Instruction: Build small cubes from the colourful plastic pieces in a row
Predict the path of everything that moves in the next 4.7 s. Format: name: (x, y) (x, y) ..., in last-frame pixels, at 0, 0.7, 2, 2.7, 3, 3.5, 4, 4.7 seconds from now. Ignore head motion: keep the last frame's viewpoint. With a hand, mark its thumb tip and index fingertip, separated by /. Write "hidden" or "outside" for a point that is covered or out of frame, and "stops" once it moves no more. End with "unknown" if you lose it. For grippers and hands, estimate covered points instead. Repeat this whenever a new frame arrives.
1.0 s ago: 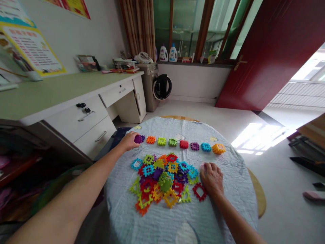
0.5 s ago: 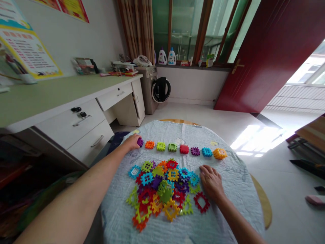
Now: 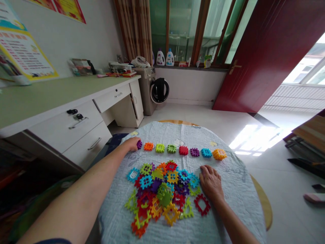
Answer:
solid purple plastic tile: (139, 144) (139, 144) (198, 168) (195, 168) (195, 168) (195, 169) (197, 162) (193, 151)
left hand: (135, 150)/(140, 144) (136, 150)/(141, 144) (198, 175)/(198, 165) (139, 168)/(136, 161) (130, 172)/(127, 167) stops
right hand: (202, 174)/(200, 168) (202, 173)/(200, 168) (204, 172)/(202, 168) (203, 174)/(202, 164) (197, 174)/(192, 161) (199, 174)/(192, 163) (199, 169)/(195, 159) (196, 156)/(191, 147)

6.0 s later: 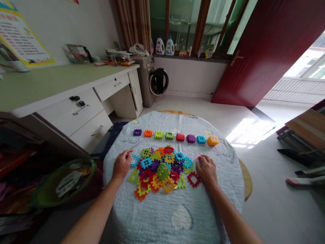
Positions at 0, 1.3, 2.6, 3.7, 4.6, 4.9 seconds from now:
light blue plastic tile: (188, 163) (188, 163) (188, 163) (192, 167) (207, 173) (207, 168)
light blue plastic frame tile: (180, 157) (180, 157) (199, 154) hidden (200, 165) (200, 165)
blue tile with white window: hidden (151, 166) (152, 173) stops
left hand: (131, 155)/(133, 151) (146, 167)/(153, 163) (139, 158)/(140, 158) stops
right hand: (198, 161)/(197, 159) (200, 162)/(199, 159) (201, 158)/(195, 151) (192, 171)/(189, 162) (206, 177)/(205, 167) (208, 174)/(203, 162)

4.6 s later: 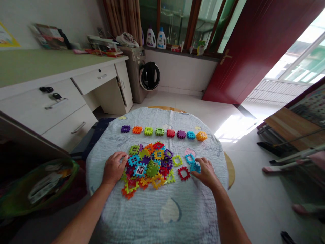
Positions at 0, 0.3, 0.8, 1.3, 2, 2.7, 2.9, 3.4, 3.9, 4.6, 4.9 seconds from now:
light blue plastic tile: (196, 167) (196, 162) (190, 159) (190, 159) (191, 137) stops
light blue plastic frame tile: (189, 159) (189, 159) (189, 160) (189, 160) (191, 138) (190, 135) (190, 136) hidden hidden hidden hidden
dark purple plastic frame tile: (168, 155) (168, 155) (168, 155) (168, 155) (168, 155) (168, 155) (168, 155) (168, 155) (167, 157) (189, 161) (189, 161)
right hand: (194, 171)/(194, 161) (196, 168)/(192, 157) (192, 165)/(185, 155) (194, 166)/(184, 154) (194, 145)/(192, 137) (194, 138)/(190, 132) (194, 138)/(190, 132) (189, 151)/(187, 143) (167, 166)/(166, 155) (192, 165)/(189, 160) (190, 165)/(189, 157)

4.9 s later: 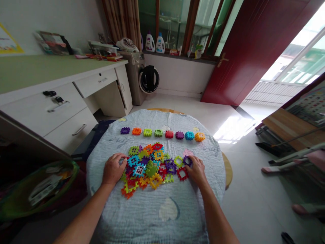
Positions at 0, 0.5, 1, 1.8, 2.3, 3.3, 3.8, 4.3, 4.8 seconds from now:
dark purple plastic frame tile: (187, 161) (192, 162) (193, 163) (193, 162) (190, 157) (185, 159) (156, 165) (146, 160) (120, 132)
left hand: (126, 159)/(127, 158) (126, 159)/(127, 159) (126, 160)/(127, 159) (126, 159)/(127, 159) (125, 159)/(127, 159) (126, 159)/(126, 157) (153, 176)/(155, 157) (143, 167)/(147, 156) (119, 138)/(120, 130)
right hand: (188, 165)/(188, 157) (193, 167)/(191, 156) (194, 169)/(192, 156) (173, 170)/(167, 159) (190, 162)/(186, 153) (185, 164)/(181, 156) (159, 172)/(154, 151) (169, 163)/(169, 147) (185, 154)/(186, 151)

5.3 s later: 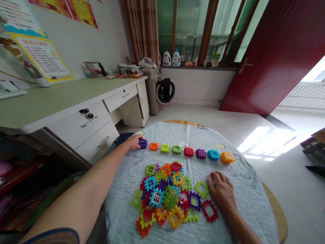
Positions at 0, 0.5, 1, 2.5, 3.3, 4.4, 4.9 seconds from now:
left hand: (138, 147)/(143, 140) (139, 149)/(144, 142) (142, 150)/(143, 136) (195, 187)/(193, 176) (207, 224)/(203, 188) (154, 180)/(154, 175) (142, 185)/(143, 178)

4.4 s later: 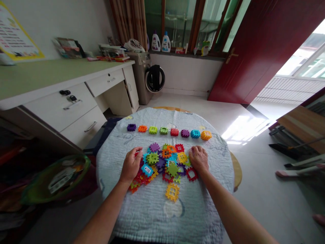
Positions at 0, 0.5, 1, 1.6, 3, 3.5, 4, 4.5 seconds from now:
solid green plastic tile: (173, 169) (173, 169) (173, 169) (173, 169) (173, 169) (173, 169) (175, 172) (189, 159)
lime green plastic window tile: (153, 159) (153, 159) (153, 159) (150, 159) (188, 161) (188, 162) hidden hidden
left hand: (141, 151)/(142, 149) (131, 157)/(132, 153) (137, 157)/(139, 153) (137, 156)/(139, 154) (138, 159)/(139, 155) stops
right hand: (191, 151)/(191, 150) (191, 151)/(192, 150) (193, 151)/(193, 149) (152, 167)/(152, 158) (185, 164)/(189, 155) (184, 167)/(187, 160) (171, 175)/(178, 170) (186, 162)/(191, 157)

